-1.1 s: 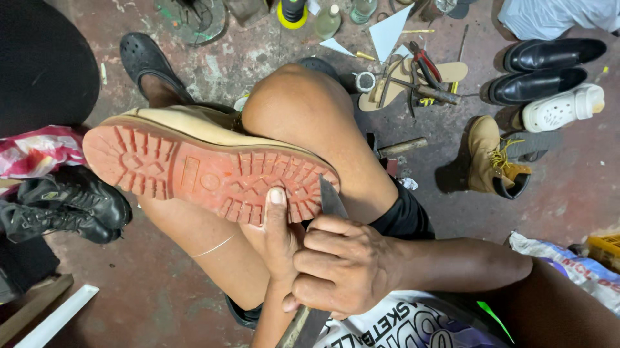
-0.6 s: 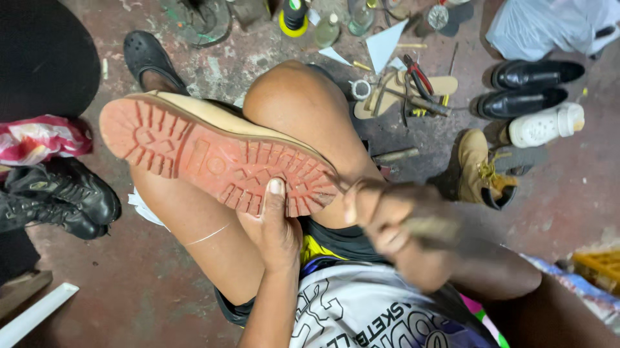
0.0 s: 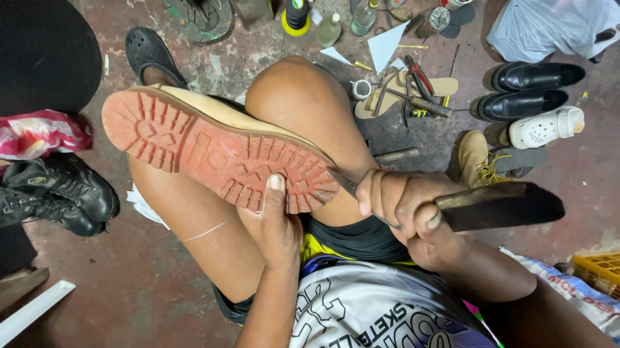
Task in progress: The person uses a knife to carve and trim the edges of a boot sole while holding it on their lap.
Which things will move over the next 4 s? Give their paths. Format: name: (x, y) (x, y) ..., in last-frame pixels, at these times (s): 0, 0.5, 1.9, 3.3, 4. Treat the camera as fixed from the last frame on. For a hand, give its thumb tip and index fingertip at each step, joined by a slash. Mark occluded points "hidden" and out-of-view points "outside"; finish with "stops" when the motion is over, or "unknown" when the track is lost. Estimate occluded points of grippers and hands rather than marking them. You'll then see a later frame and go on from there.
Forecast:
long steel knife: (436, 205) (430, 209) (376, 221) (336, 257) (299, 257)
right hand: (439, 216)/(418, 233) (424, 220)/(407, 234) (402, 293)/(400, 271) (307, 295)/(334, 273) (284, 273)/(295, 259)

